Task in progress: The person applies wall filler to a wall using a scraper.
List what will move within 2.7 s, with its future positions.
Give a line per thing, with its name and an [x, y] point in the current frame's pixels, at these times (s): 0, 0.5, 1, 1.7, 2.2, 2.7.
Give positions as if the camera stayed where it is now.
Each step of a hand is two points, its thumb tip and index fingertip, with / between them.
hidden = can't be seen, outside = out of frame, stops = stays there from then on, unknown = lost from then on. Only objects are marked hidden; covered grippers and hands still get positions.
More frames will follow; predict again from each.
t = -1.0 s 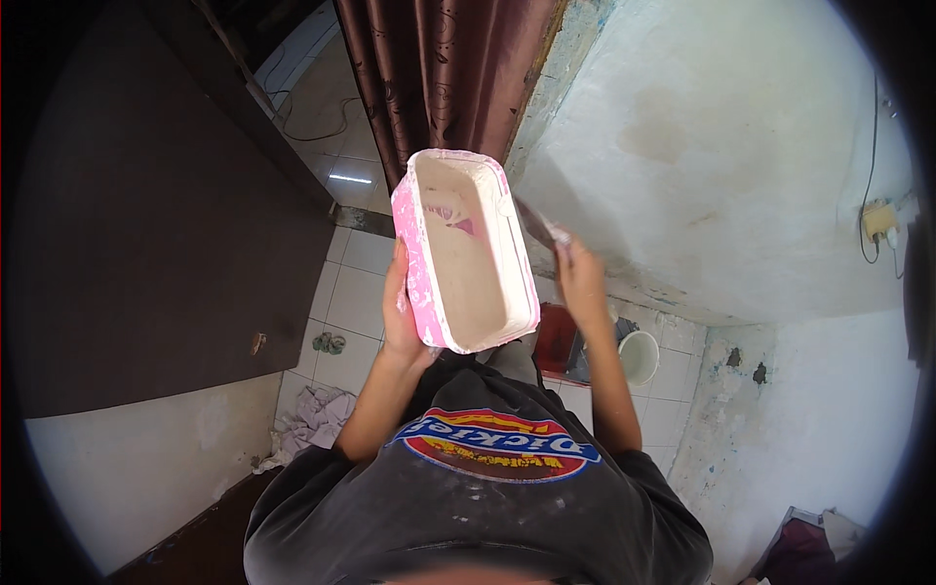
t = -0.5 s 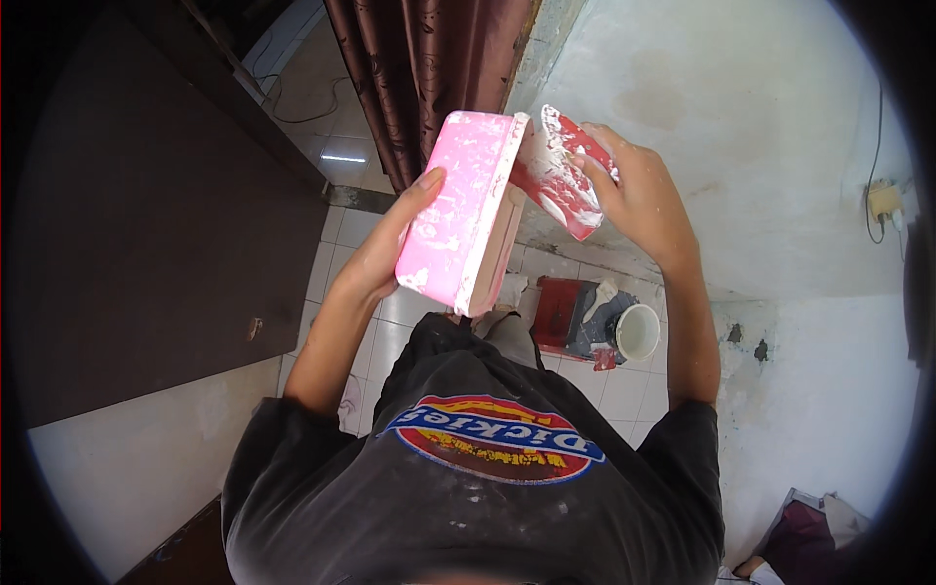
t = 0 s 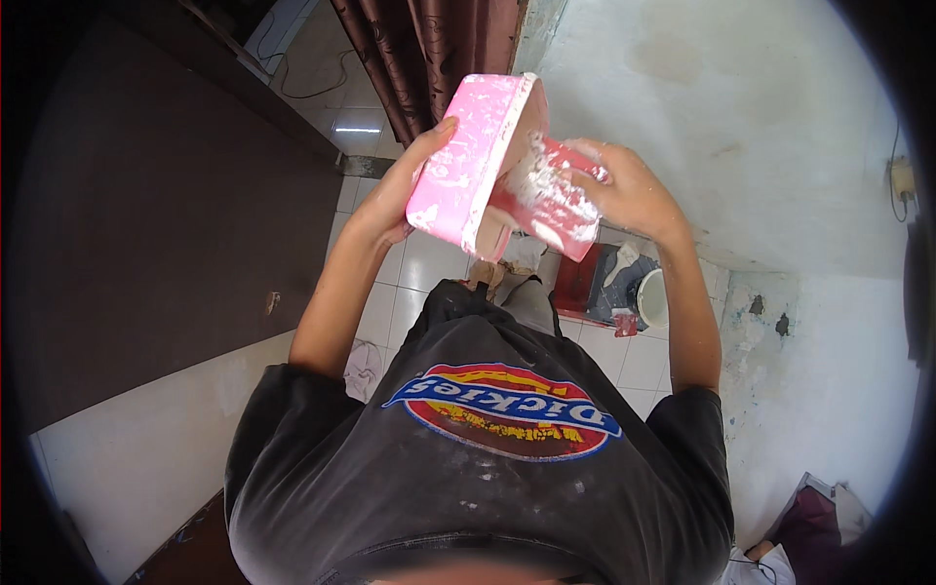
pink plastic tub of filler: [478, 165] [477, 176] [469, 186] [469, 204] stops
red plastic scraper: [551, 197] [531, 235] [541, 225] [670, 51] [729, 83] [751, 87]
left hand: [449, 119]/[480, 137] [451, 139]/[476, 151] [419, 171]/[455, 165] [420, 186]/[453, 180] stops
right hand: [568, 171]/[567, 147] [550, 210]/[529, 196] [571, 217]/[563, 197] [649, 74]/[678, 58] [718, 99]/[713, 87] [735, 109]/[744, 90]

